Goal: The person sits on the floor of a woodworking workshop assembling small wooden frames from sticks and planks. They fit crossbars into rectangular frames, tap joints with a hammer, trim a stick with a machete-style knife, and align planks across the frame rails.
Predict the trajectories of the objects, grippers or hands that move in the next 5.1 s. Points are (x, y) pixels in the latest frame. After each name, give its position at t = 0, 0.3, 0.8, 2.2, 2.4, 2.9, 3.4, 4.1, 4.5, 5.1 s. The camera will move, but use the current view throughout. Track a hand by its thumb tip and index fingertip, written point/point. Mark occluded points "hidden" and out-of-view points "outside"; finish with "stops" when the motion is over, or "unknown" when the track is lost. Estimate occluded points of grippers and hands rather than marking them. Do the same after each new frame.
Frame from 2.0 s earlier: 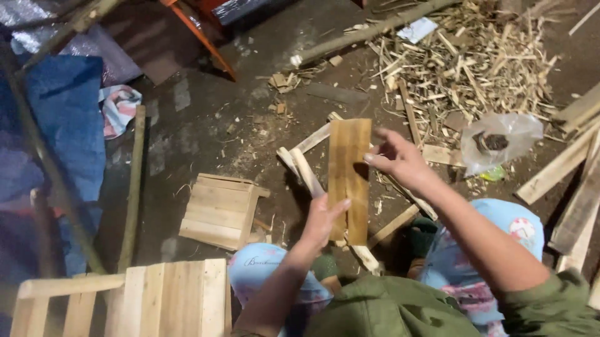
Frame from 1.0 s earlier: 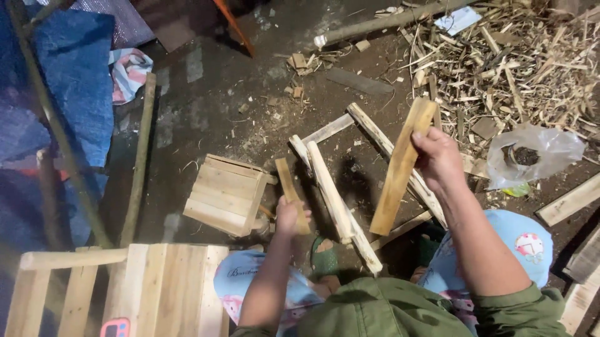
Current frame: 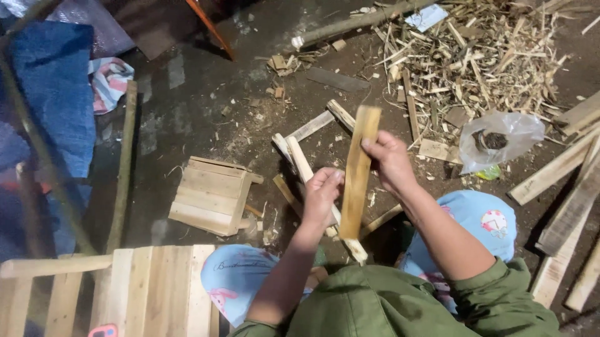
wide brown wooden slat: (358, 172) (372, 156) (391, 156) hidden hidden (429, 223) (425, 205) (405, 230) (404, 235) (408, 245)
short-railed wooden frame: (307, 175) (307, 175) (307, 175) (309, 160) (307, 161) (304, 172) (300, 175) (302, 180) (303, 186) (300, 180)
long-railed wooden frame: (345, 176) (345, 176) (345, 176) (360, 169) (360, 170) (358, 137) (357, 115) (347, 134) (353, 139) (356, 139)
left hand: (338, 170)/(341, 170) (302, 191)/(313, 193) (299, 208)/(303, 201) (326, 175)/(319, 173) (321, 172)/(318, 174) (317, 173)/(315, 174) (307, 172)/(309, 175) (309, 172)/(309, 175) (307, 172)/(309, 176) (304, 172)/(306, 176)
right hand: (366, 140)/(364, 136) (387, 125)/(414, 100) (422, 122)/(438, 107) (350, 216)/(351, 214) (350, 219)/(353, 219) (380, 185)/(380, 181) (377, 169)/(380, 158) (364, 184)/(370, 176) (369, 183)/(374, 173) (375, 189)/(379, 184)

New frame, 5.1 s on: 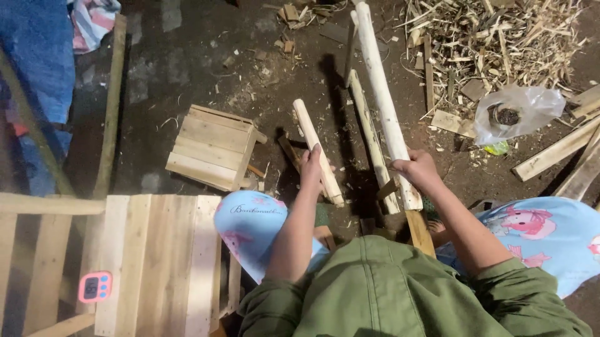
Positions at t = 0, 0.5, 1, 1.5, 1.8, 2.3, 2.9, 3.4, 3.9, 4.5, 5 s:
wide brown wooden slat: (417, 227) (418, 228) (419, 201) (398, 199) hidden hidden hidden hidden hidden hidden (450, 70)
short-railed wooden frame: (317, 152) (318, 158) (324, 160) (325, 164) (332, 166) (330, 166) (329, 172) (331, 174) (338, 176) (333, 176) (332, 178)
long-railed wooden frame: (380, 114) (380, 121) (369, 125) (352, 141) (356, 139) (394, 121) (400, 130) (404, 131) (401, 135) (399, 132) (391, 132)
left hand: (316, 145)/(317, 150) (317, 148)/(317, 152) (325, 146)/(317, 146) (335, 149)/(330, 152) (338, 145)/(336, 149) (337, 143)/(317, 140) (321, 145)/(316, 150) (326, 150)/(320, 153) (336, 152)/(314, 141) (337, 148)/(323, 123) (326, 141)/(320, 123)
right hand: (389, 169)/(393, 164) (393, 174)/(401, 166) (394, 167)/(403, 159) (371, 161)/(373, 162) (349, 169)/(360, 162) (401, 145)/(403, 143) (402, 166)/(408, 163) (401, 163)/(411, 166) (403, 169)/(418, 168) (400, 154)/(415, 148) (492, 68)/(483, 61)

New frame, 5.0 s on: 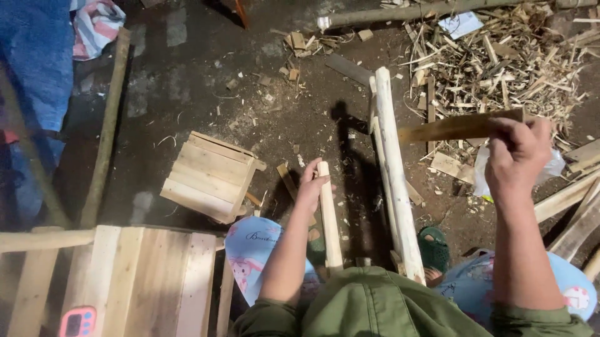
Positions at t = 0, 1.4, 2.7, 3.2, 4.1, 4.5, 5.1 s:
wide brown wooden slat: (459, 126) (359, 174) (350, 165) (352, 164) (354, 165) stops
short-railed wooden frame: (329, 215) (319, 218) (313, 218) stops
left hand: (326, 177)/(320, 157) (303, 162)/(307, 158) (296, 167)/(297, 157) stops
right hand: (503, 132)/(494, 124) (400, 174)/(405, 173) (394, 165)/(397, 152) (392, 167)/(394, 148) (391, 169)/(395, 146) (396, 171)/(400, 148) (401, 176)/(403, 152)

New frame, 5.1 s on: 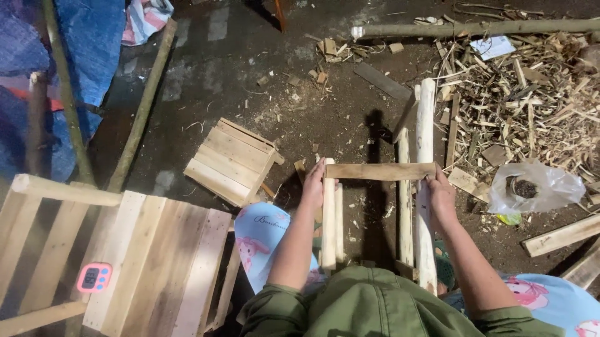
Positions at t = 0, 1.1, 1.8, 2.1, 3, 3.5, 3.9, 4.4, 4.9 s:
wide brown wooden slat: (380, 171) (382, 175) (390, 172) (397, 169) (392, 167) (390, 170) stops
long-railed wooden frame: (418, 187) (418, 189) (422, 191) (430, 202) (425, 194) (417, 182) (421, 182) (420, 172) (420, 176)
left hand: (323, 162)/(324, 157) (331, 169)/(326, 158) (333, 167)/(329, 155) (339, 163)/(334, 150) (335, 163)/(331, 151) (337, 167)/(333, 153) (336, 171)/(332, 158) stops
right hand: (425, 186)/(429, 162) (425, 187)/(431, 165) (439, 185)/(442, 166) (448, 178)/(454, 159) (441, 176)/(445, 157) (437, 177)/(440, 159) (436, 176)/(440, 160) (431, 179)/(436, 156) (436, 184)/(438, 162)

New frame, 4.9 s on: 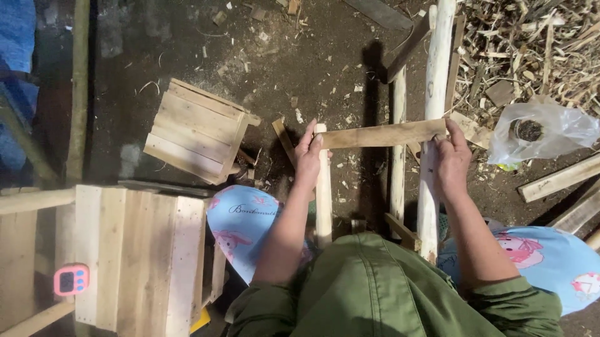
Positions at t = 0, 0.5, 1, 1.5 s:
long-railed wooden frame: (419, 136) (417, 148) (423, 148) (425, 150)
right hand: (438, 145)/(441, 117) (441, 135)/(450, 110) (442, 133)/(450, 106) (443, 130)/(452, 106)

